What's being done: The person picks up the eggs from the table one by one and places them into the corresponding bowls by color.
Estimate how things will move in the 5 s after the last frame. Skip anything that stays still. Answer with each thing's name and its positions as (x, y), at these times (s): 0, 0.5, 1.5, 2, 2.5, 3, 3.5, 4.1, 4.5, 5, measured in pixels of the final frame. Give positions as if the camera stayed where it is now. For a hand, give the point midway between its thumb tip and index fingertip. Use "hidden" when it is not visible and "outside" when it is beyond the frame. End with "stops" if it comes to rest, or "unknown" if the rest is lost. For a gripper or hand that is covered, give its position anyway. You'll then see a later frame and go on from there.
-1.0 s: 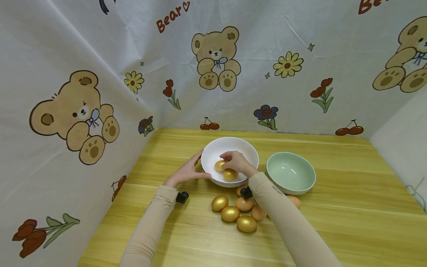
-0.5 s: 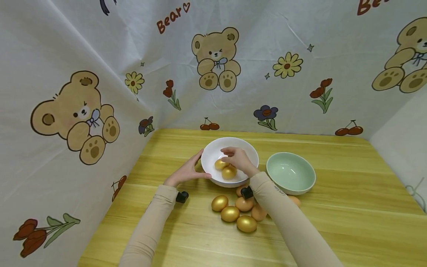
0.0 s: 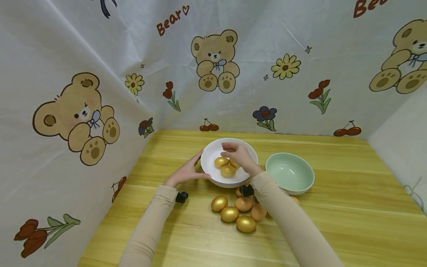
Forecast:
golden egg: (246, 224) (246, 224) (246, 224) (246, 224) (246, 224) (245, 224) (243, 229) (244, 231) (244, 233) (243, 234)
right hand: (224, 149) (230, 151) (240, 173) (245, 190) (245, 212) (244, 225) (241, 228) (244, 233) (244, 235) (243, 237)

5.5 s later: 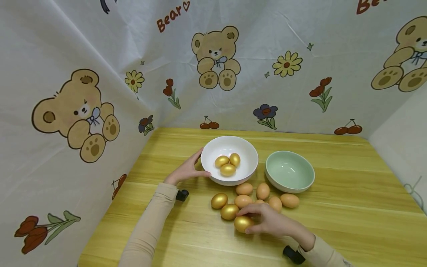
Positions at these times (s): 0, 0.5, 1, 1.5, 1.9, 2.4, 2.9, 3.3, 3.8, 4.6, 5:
golden egg: (244, 224) (247, 187) (244, 163) (237, 159) (230, 163) (227, 169) (227, 173) (227, 175) stops
right hand: (244, 225) (249, 187) (246, 162) (239, 157) (232, 161) (228, 167) (227, 172) (228, 175) (228, 176) (229, 173) (229, 173)

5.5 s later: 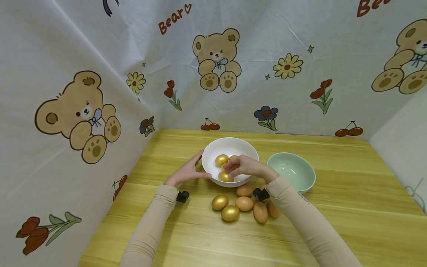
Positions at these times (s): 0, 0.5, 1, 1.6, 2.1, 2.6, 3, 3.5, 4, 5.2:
golden egg: (230, 214) (230, 214) (230, 214) (230, 214) (230, 214) (230, 214) (228, 218) (228, 220) (228, 225) (231, 206)
right hand: (228, 173) (230, 173) (234, 178) (237, 189) (234, 204) (230, 214) (229, 217) (229, 221) (228, 228) (230, 207)

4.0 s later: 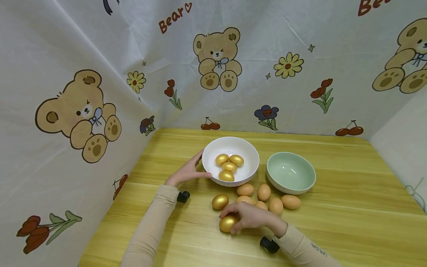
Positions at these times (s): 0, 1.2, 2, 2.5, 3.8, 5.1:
golden egg: (228, 224) (231, 205) (231, 173) (226, 164) (216, 166) (217, 172)
right hand: (228, 227) (231, 206) (232, 173) (227, 162) (217, 165) (215, 166)

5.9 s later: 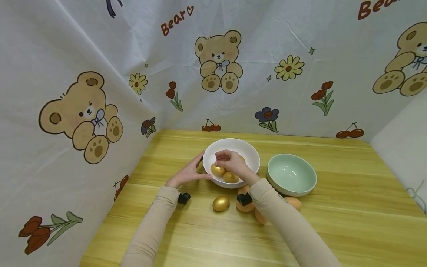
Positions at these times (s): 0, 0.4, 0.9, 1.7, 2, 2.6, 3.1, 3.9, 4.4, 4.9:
golden egg: (222, 203) (222, 203) (222, 203) (222, 203) (222, 203) (222, 203) (220, 205) (218, 209) (219, 203) (226, 186)
right hand: (217, 160) (216, 162) (219, 164) (221, 182) (217, 196) (214, 203) (215, 206) (216, 209) (217, 203) (226, 186)

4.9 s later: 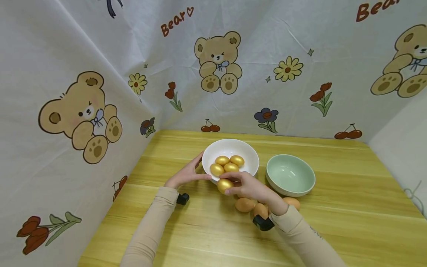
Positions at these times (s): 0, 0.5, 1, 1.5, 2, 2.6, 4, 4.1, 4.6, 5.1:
golden egg: (225, 186) (238, 166) (239, 164) (239, 170) (239, 171) (240, 174) stops
right hand: (225, 186) (237, 165) (238, 164) (238, 169) (238, 171) (240, 174) (237, 164) (237, 163) (244, 159) (266, 158)

